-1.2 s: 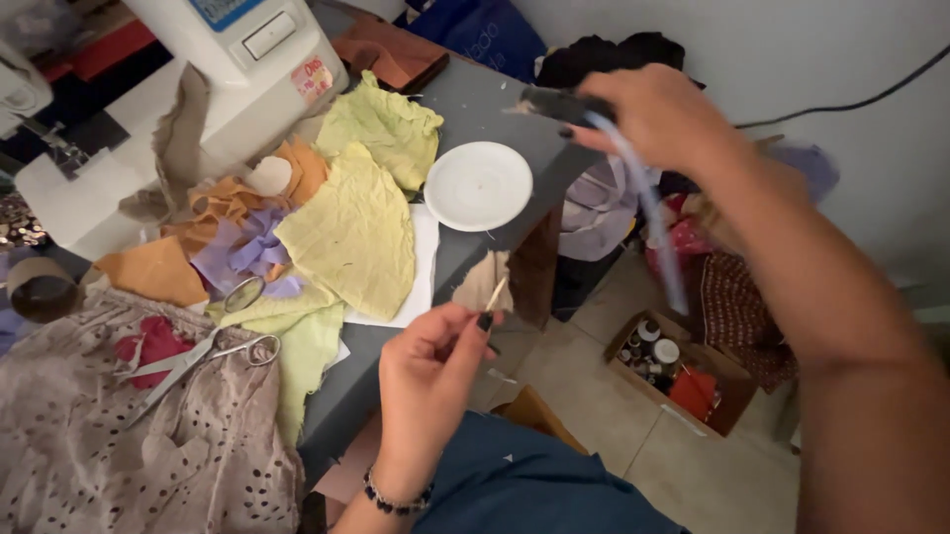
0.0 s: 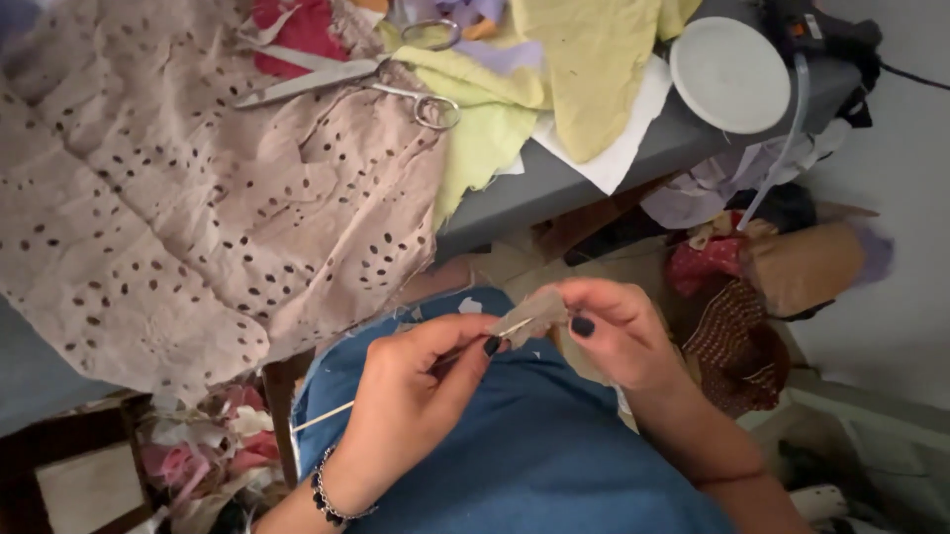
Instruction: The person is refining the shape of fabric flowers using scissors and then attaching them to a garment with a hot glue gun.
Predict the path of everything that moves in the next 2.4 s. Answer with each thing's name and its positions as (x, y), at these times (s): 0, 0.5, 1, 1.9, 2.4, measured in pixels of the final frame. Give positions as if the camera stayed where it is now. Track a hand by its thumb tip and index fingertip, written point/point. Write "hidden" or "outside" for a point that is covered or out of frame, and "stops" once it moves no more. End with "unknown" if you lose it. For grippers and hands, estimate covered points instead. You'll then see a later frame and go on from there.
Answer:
thin wooden skewer: (411, 375) (413, 388) (389, 381) stops
left hand: (482, 347)/(505, 333) (483, 349)/(508, 336) (497, 360)/(500, 355) (485, 354)/(488, 340) (482, 354)/(494, 338)
right hand: (569, 324)/(538, 306) (523, 339)/(529, 301) (519, 354)/(517, 312) (522, 342)/(524, 296) (522, 349)/(532, 301)

